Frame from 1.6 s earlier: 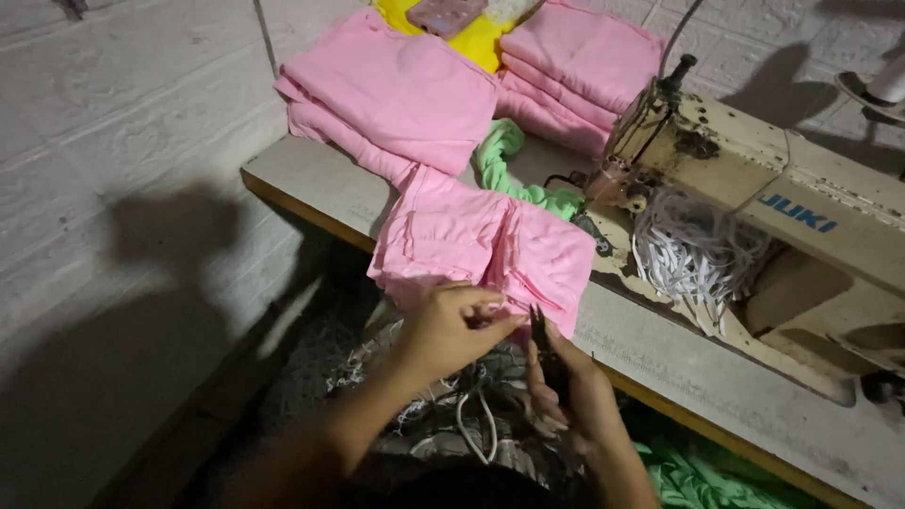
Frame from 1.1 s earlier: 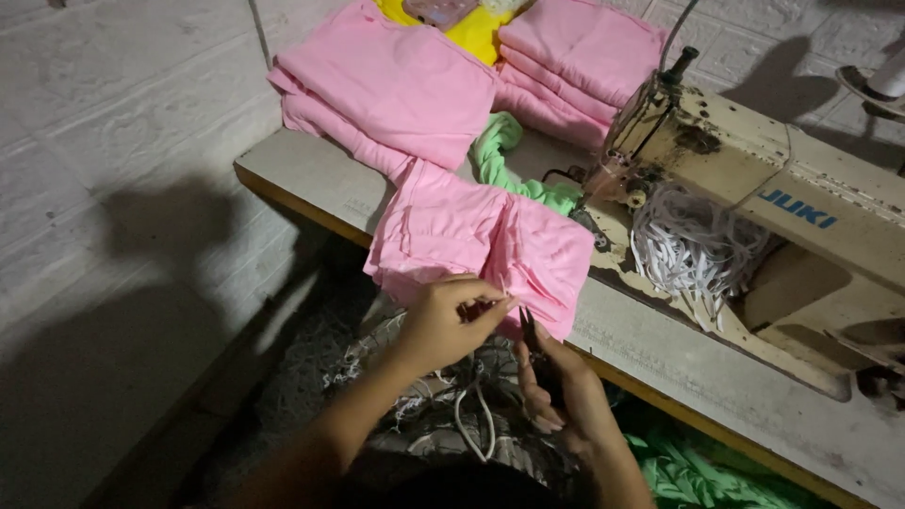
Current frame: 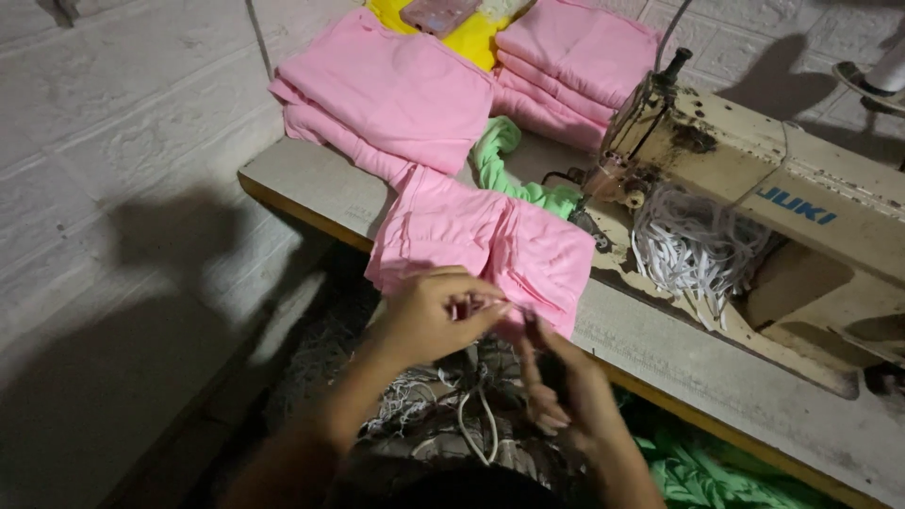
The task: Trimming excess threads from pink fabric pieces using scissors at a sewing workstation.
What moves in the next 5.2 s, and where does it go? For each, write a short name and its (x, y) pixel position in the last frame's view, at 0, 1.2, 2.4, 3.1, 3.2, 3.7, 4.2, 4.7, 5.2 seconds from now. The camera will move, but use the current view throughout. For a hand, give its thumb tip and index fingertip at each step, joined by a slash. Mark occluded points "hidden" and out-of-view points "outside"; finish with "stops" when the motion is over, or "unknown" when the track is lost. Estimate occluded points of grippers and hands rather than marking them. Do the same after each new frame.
black thread snips: (543, 353) (538, 332) (502, 347) (469, 317) (468, 316) (479, 317) (507, 330) (474, 354) (473, 343)
left hand: (500, 309)/(499, 299) (451, 473)/(449, 461) (447, 304)/(452, 305) (430, 315)/(433, 319) (429, 310)/(432, 315) (434, 338)/(441, 332) (426, 297)/(415, 279) (453, 384)/(447, 383) (459, 394)/(448, 399)
right hand: (536, 327)/(528, 373) (539, 306)/(520, 348) (499, 322)/(485, 359) (464, 284)/(455, 327) (463, 285)/(455, 329) (476, 287)/(464, 326) (508, 313)/(495, 343) (468, 329)/(466, 370) (466, 318)/(462, 354)

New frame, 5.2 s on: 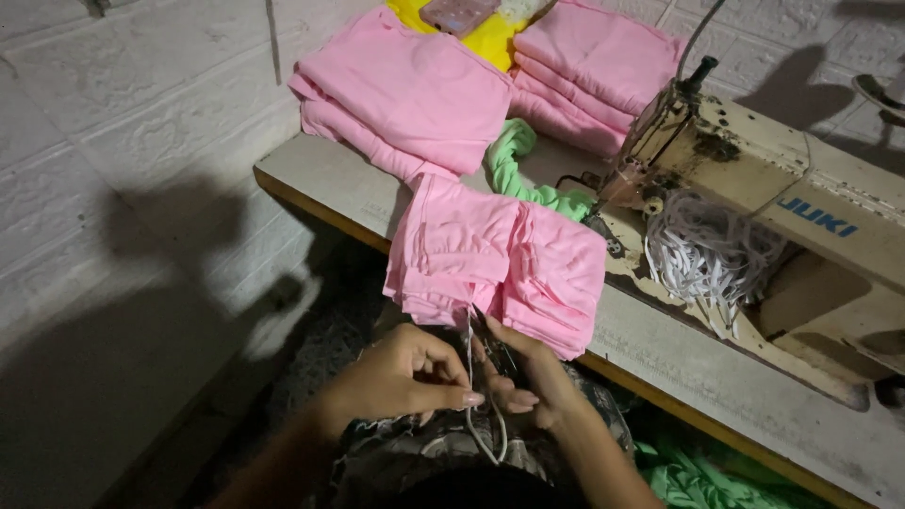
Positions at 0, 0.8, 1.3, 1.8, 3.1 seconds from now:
left hand: (480, 399)/(469, 404) (483, 402)/(474, 406) (483, 398)/(472, 401) (487, 402)/(478, 404) (456, 329)/(450, 308)
right hand: (485, 323)/(479, 358) (484, 324)/(484, 362) (485, 322)/(485, 360) (484, 321)/(483, 358) (498, 334)/(492, 377)

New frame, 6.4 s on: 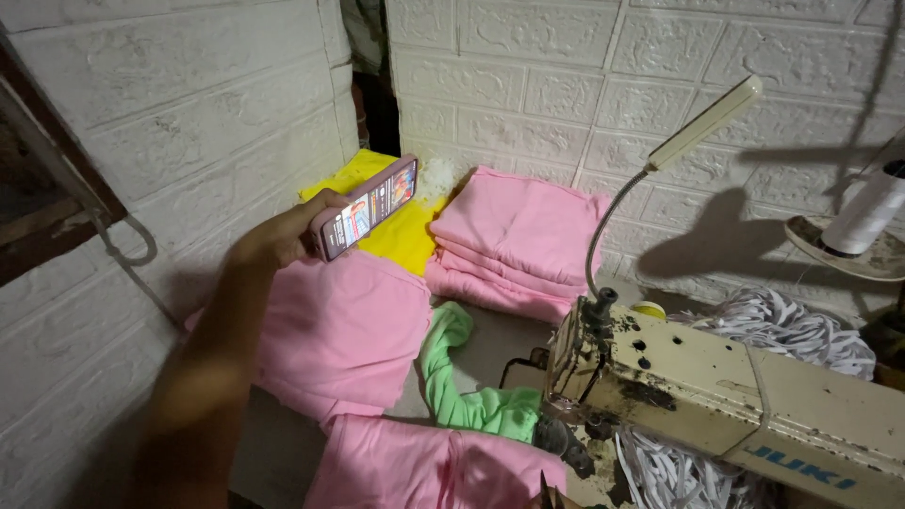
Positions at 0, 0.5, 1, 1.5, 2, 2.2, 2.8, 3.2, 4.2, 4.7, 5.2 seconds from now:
phone in a mauve case: (368, 208) (367, 194) (369, 198) (379, 191) stops
small stack of pink fabric pieces with loose threads: (441, 474) (441, 474) (441, 474) (441, 474) (441, 474) outside outside stops
left hand: (353, 190)/(352, 225) (368, 181)/(347, 221) (385, 206)/(338, 201) (314, 347)/(306, 344) outside outside outside outside outside outside outside

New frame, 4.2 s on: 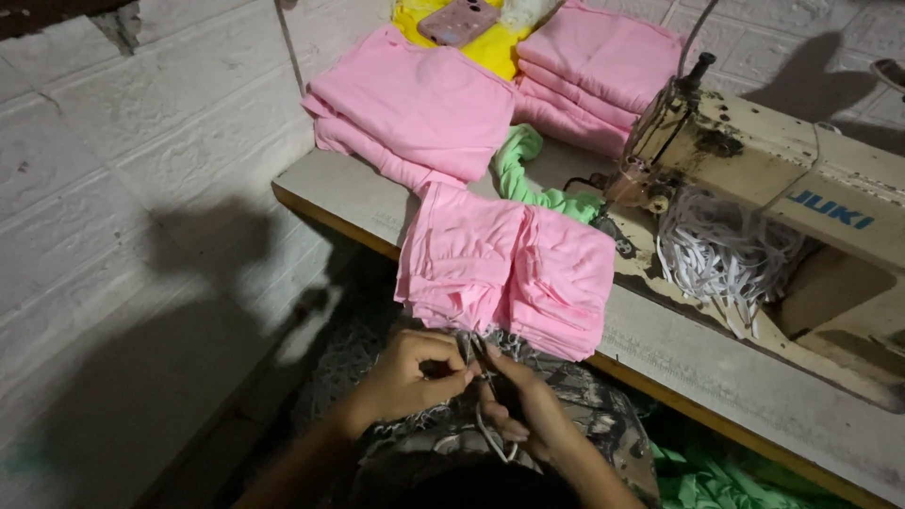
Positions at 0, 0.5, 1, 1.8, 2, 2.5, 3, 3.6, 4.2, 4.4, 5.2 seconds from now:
black thread snips: (489, 368) (487, 366) (502, 362) (489, 354) (496, 354) (517, 361) (513, 360) (511, 358) (519, 354) (514, 355) (504, 349)
left hand: (476, 371)/(460, 384) (471, 376)/(462, 387) (458, 326)/(453, 311) (468, 366)/(466, 367) (471, 378)/(468, 370) (461, 295)/(485, 261) (402, 288)/(410, 279) (488, 339)/(487, 342) (497, 300)/(465, 325) (475, 322)/(477, 327) (469, 340)/(474, 342)
right hand: (490, 343)/(486, 395) (483, 342)/(475, 375) (502, 338)/(483, 376) (484, 325)/(482, 376) (495, 330)/(485, 368) (519, 337)/(498, 367) (516, 335)/(493, 369) (514, 340)/(497, 374) (521, 337)/(499, 370) (513, 335)/(494, 368) (501, 318)/(488, 362)

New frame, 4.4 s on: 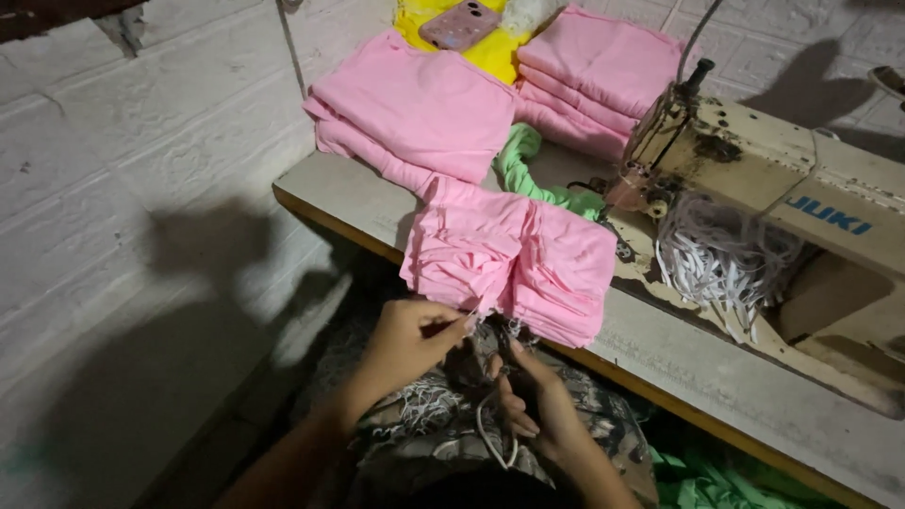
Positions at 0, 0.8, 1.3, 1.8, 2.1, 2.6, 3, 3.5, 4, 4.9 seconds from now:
left hand: (472, 327)/(473, 332) (466, 345)/(471, 347) (481, 331)/(485, 327) (473, 347)/(479, 351) (476, 339)/(477, 329) (478, 336)/(480, 339) (471, 346)/(476, 349) (478, 353)/(482, 352) (484, 321)/(487, 329) (467, 357)/(455, 357)
right hand: (510, 340)/(491, 373) (498, 323)/(485, 368) (516, 330)/(497, 363) (490, 329)/(482, 371) (507, 328)/(501, 377) (507, 340)/(497, 379) (490, 335)/(484, 375) (495, 339)/(489, 374) (511, 341)/(498, 383) (508, 336)/(498, 377)

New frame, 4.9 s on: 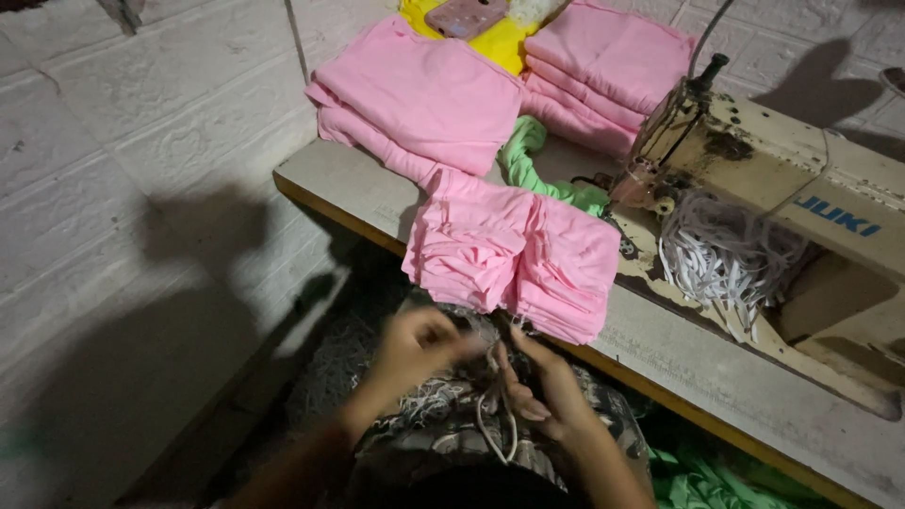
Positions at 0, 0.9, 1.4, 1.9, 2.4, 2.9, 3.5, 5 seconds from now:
black thread snips: (516, 358) (518, 312) (560, 325) (543, 364) (527, 363) (512, 349) (519, 344) hidden
left hand: (471, 351)/(459, 351) (488, 378)/(472, 388) (487, 379)/(472, 381) (494, 314)/(492, 310) (487, 315)/(488, 308) (484, 331)/(488, 327) (470, 330)/(461, 322) (476, 314)/(474, 319)
right hand: (513, 331)/(502, 372) (504, 283)/(497, 307) (556, 294)/(555, 353) (538, 331)/(524, 372) (520, 334)/(511, 372) (500, 319)/(501, 360) (516, 316)/(504, 356) unknown

